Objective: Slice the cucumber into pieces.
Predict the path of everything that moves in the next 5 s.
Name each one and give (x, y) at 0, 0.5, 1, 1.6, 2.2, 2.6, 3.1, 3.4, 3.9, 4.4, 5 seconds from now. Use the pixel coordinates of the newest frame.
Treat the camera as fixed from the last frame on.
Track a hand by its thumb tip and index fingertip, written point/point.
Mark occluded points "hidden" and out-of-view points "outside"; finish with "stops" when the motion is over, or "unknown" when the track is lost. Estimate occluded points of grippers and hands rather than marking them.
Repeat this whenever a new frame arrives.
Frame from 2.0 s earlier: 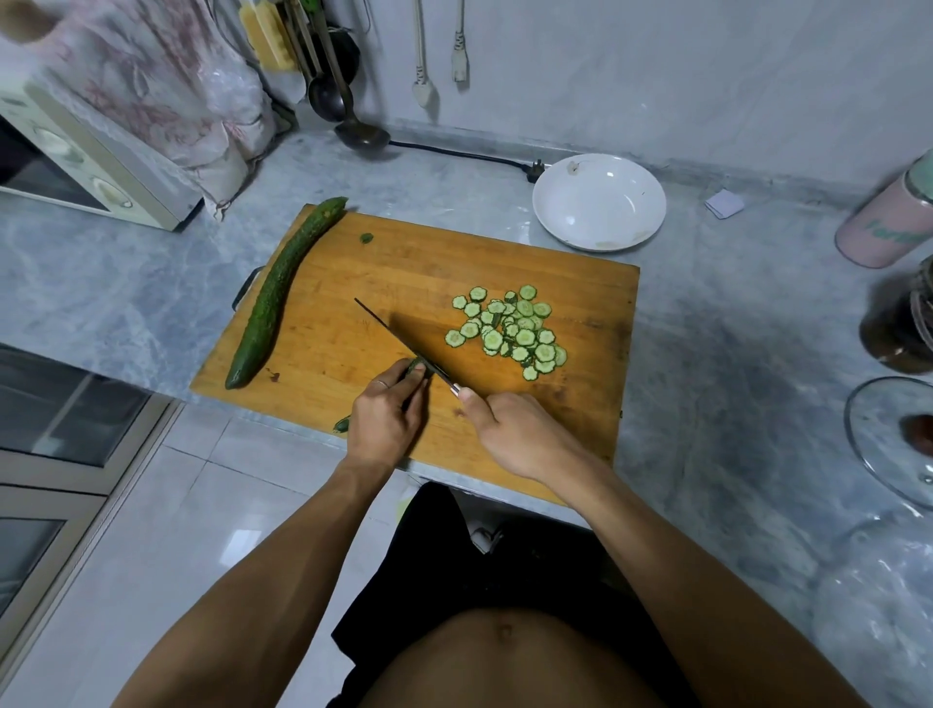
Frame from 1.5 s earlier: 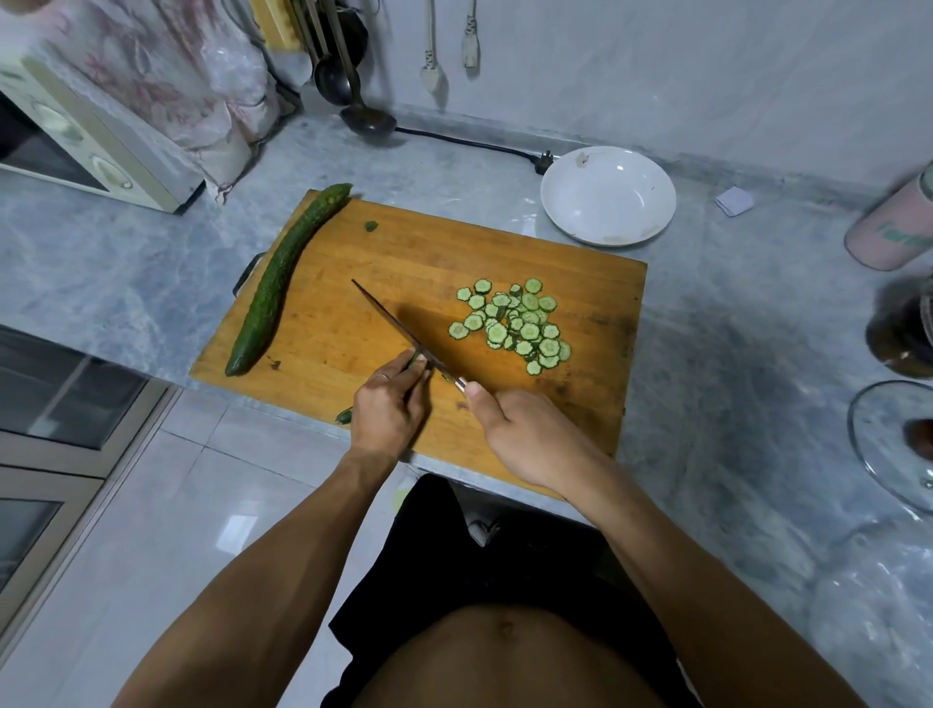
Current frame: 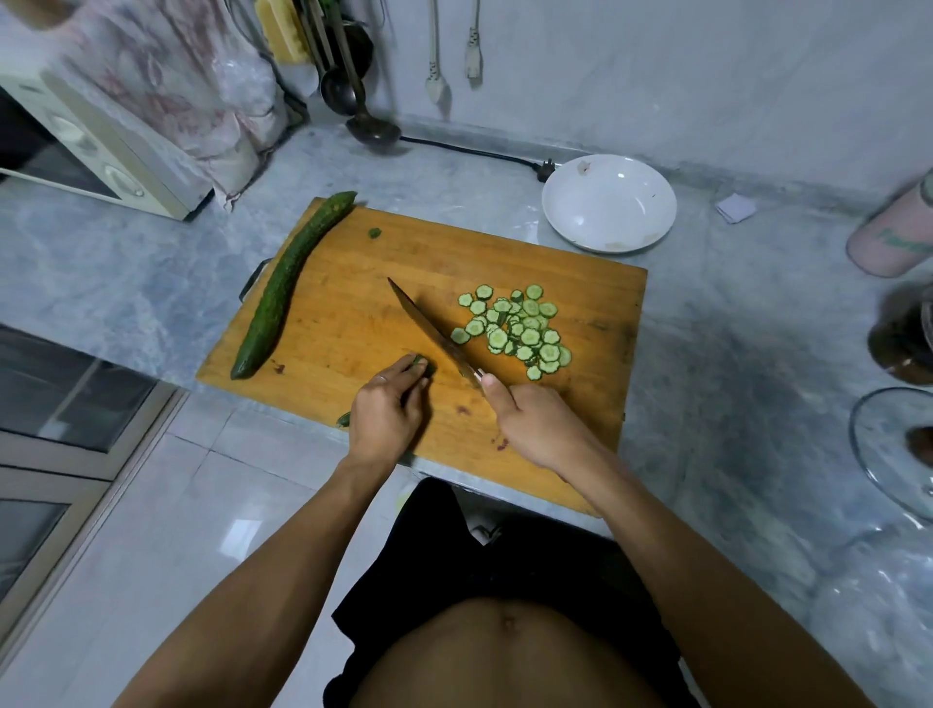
kitchen cleaver: (448, 343) (482, 380) (515, 393) (459, 345) (423, 359) (422, 355) (423, 343) (457, 336) (417, 357) (420, 358) (409, 353)
short cucumber piece: (411, 371) (430, 388) (422, 384) (413, 380) (395, 381) stops
left hand: (419, 385)/(422, 367) (448, 376)/(462, 372) (491, 371)/(514, 373) (418, 387)/(418, 372) (418, 388)/(419, 371) (415, 389)/(417, 372) (416, 388)/(415, 370) (414, 389)/(417, 371) (414, 389)/(417, 376) stops
right hand: (483, 371)/(515, 426) (512, 412)/(544, 421) (520, 424)/(554, 426) (503, 382)/(523, 438) (472, 395)/(509, 440) (472, 389)/(509, 436) (470, 365)/(505, 419) (494, 348)/(498, 402) (470, 387)/(490, 425) (473, 393)/(510, 437) (455, 383)/(486, 424)

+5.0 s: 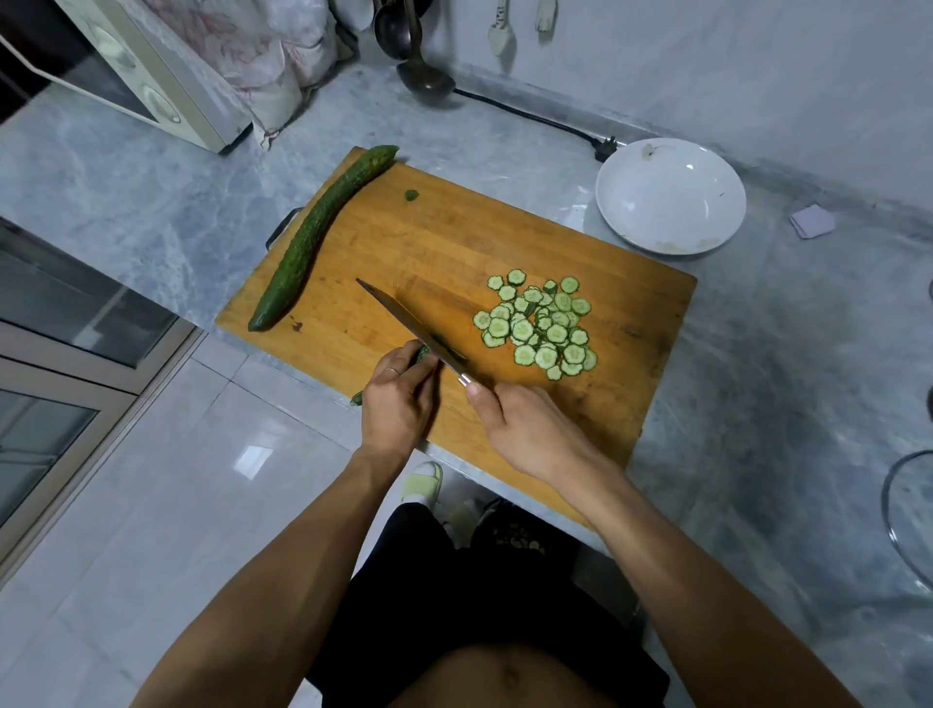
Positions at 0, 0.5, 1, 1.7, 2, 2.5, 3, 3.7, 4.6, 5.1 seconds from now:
kitchen cleaver: (427, 339) (444, 355) (443, 354) (434, 342) (435, 348) (435, 352) (424, 344) (432, 353) (432, 361) (429, 349)
right hand: (470, 379)/(495, 424) (498, 394)/(531, 449) (498, 391)/(536, 448) (480, 377)/(505, 429) (489, 382)/(523, 436) (491, 382)/(525, 437) (467, 372)/(495, 426) (484, 390)/(519, 446) (485, 404)/(514, 459) (471, 388)/(502, 442)

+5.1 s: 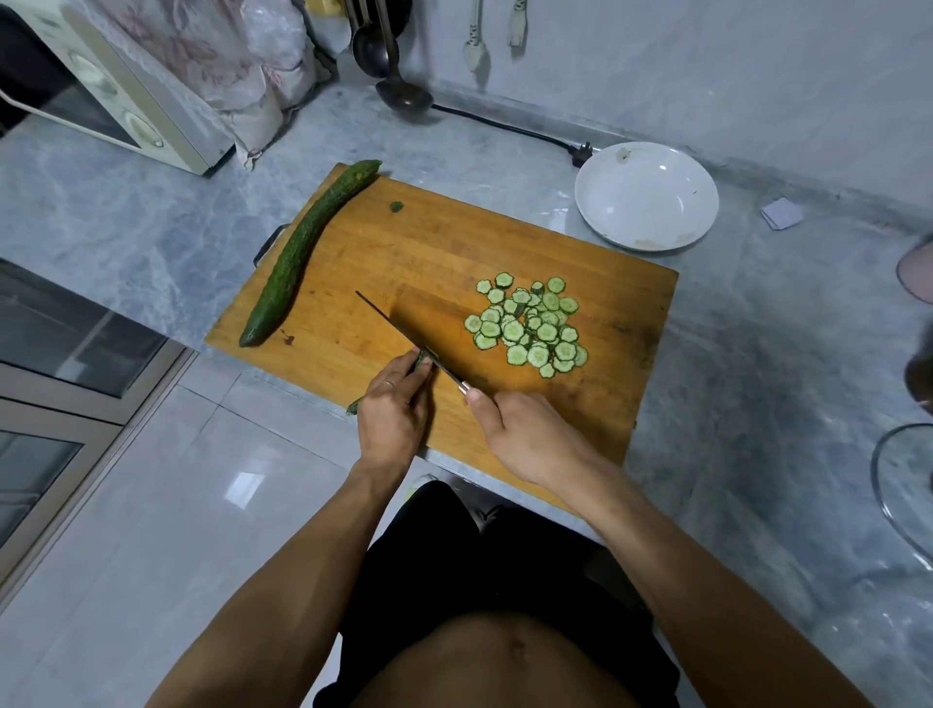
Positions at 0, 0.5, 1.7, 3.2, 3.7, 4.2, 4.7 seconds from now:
kitchen cleaver: (423, 350) (465, 338) (439, 365) (464, 333) (442, 371) (439, 367) (433, 359)
right hand: (466, 386)/(500, 438) (508, 375)/(535, 427) (493, 413)/(522, 466) (505, 373)/(538, 427) (495, 414)/(526, 467) (490, 410)/(520, 464) (473, 393)/(496, 448)

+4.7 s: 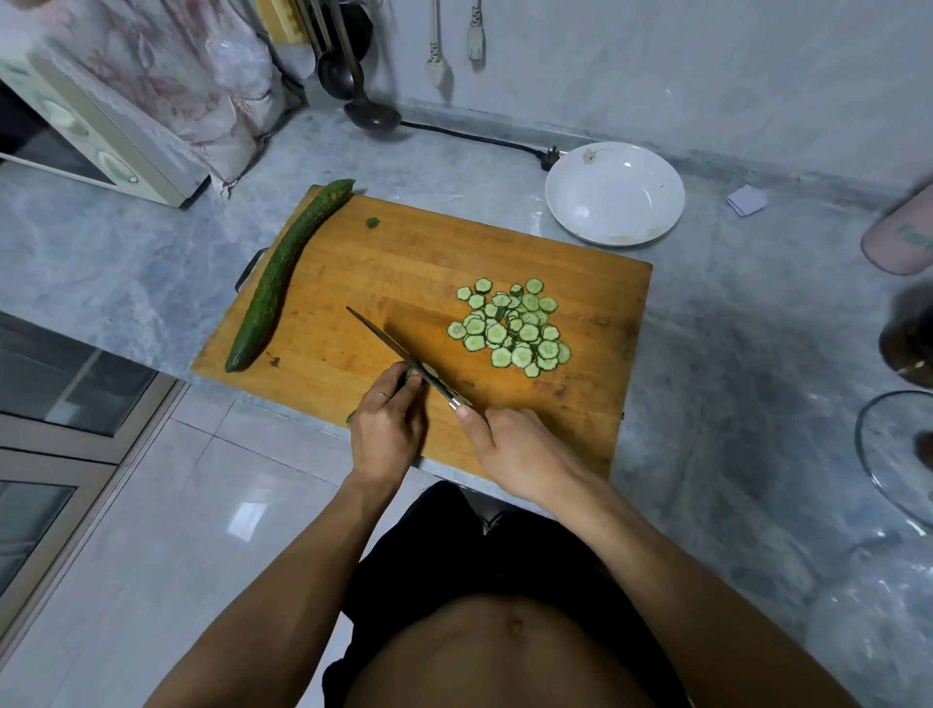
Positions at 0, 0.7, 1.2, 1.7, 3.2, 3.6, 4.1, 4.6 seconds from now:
kitchen cleaver: (415, 366) (420, 378) (419, 378) (403, 362) (416, 374) (409, 370) (466, 351) (500, 373)
left hand: (415, 390)/(420, 375) (415, 391)/(418, 378) (412, 395)/(420, 377) (408, 400)/(421, 376) (415, 396)/(415, 378) (411, 398)/(414, 378) (387, 348)/(391, 333) (498, 349)/(506, 326)
right hand: (458, 397)/(485, 449) (475, 415)/(511, 467) (473, 416)/(514, 468) (442, 400)/(471, 450) (466, 403)/(511, 458) (455, 399)/(491, 450) (512, 392)/(548, 402) (529, 411)/(562, 398)

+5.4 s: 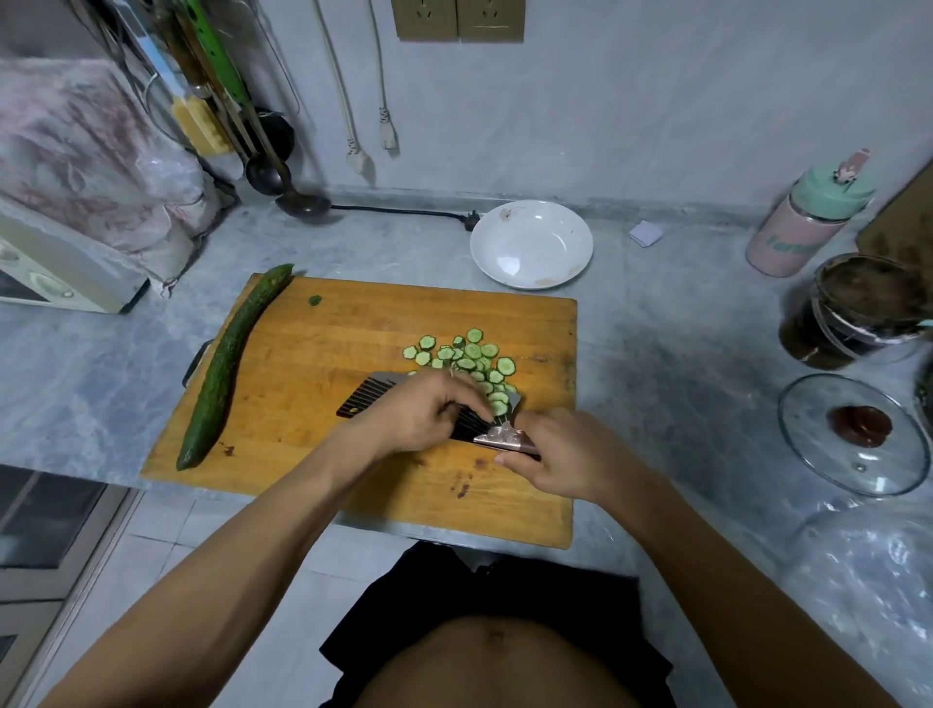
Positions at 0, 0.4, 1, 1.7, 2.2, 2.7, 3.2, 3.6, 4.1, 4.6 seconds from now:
kitchen cleaver: (466, 422) (465, 421) (410, 395) (360, 447) (357, 442) (352, 429) (365, 420) (355, 438) stops
left hand: (439, 412)/(490, 418) (430, 391)/(470, 372) (362, 443)/(347, 432) (366, 454)/(374, 440) (367, 447)/(371, 439) stops
right hand: (493, 452)/(521, 434) (490, 459)/(520, 443) (459, 435)/(496, 474) (417, 482)/(464, 510) (415, 469)/(457, 510) (400, 452)/(443, 495) (417, 438)/(435, 492) (414, 458)/(462, 502) stops

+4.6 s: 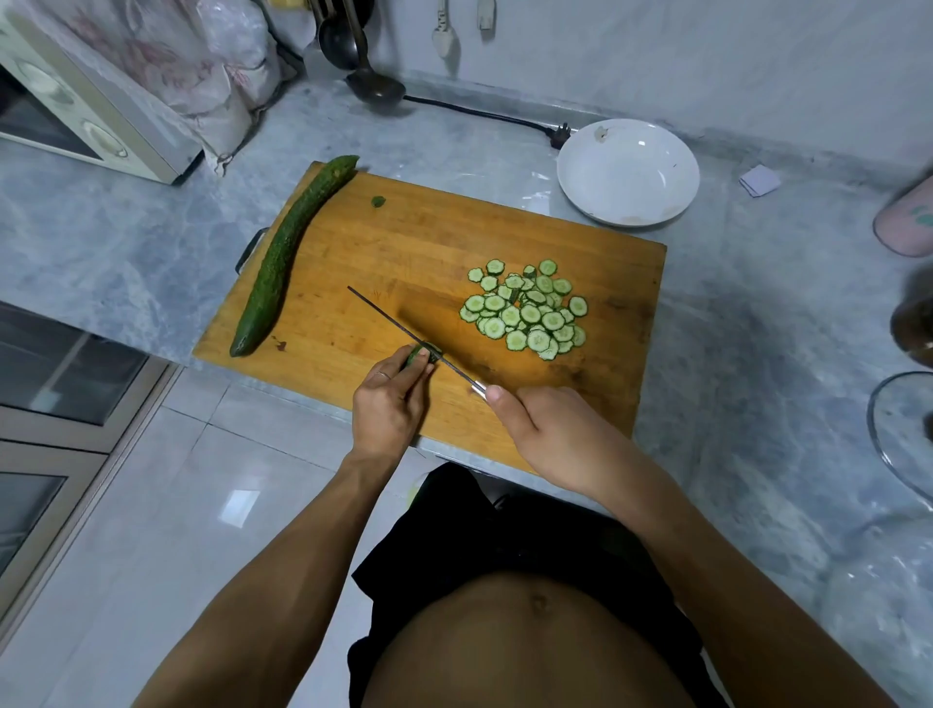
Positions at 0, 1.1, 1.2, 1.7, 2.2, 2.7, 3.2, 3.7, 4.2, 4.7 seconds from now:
kitchen cleaver: (429, 350) (422, 338) (427, 335) (458, 317) (442, 334) (448, 327) (447, 331) (441, 344) (443, 329) (439, 327)
short cucumber piece: (414, 356) (413, 359) (416, 358) (438, 342) (432, 345) (432, 342) (432, 340) (427, 350) (431, 343) (432, 342)
left hand: (427, 367)/(425, 356) (423, 373)/(424, 353) (421, 374)/(424, 354) (437, 357)/(439, 341) (434, 362)/(444, 347) (433, 364)/(444, 345) (433, 363)/(444, 345) (426, 365)/(445, 353) (429, 366)/(442, 349) (432, 359)/(438, 342)
right hand: (489, 384)/(525, 438) (473, 368)/(500, 427) (472, 362)/(500, 426) (501, 351)/(543, 402) (492, 374)/(524, 430) (493, 360)/(524, 424) (487, 362)/(507, 426) (493, 387)/(525, 443) (491, 367)/(522, 425) (481, 363)/(494, 424)

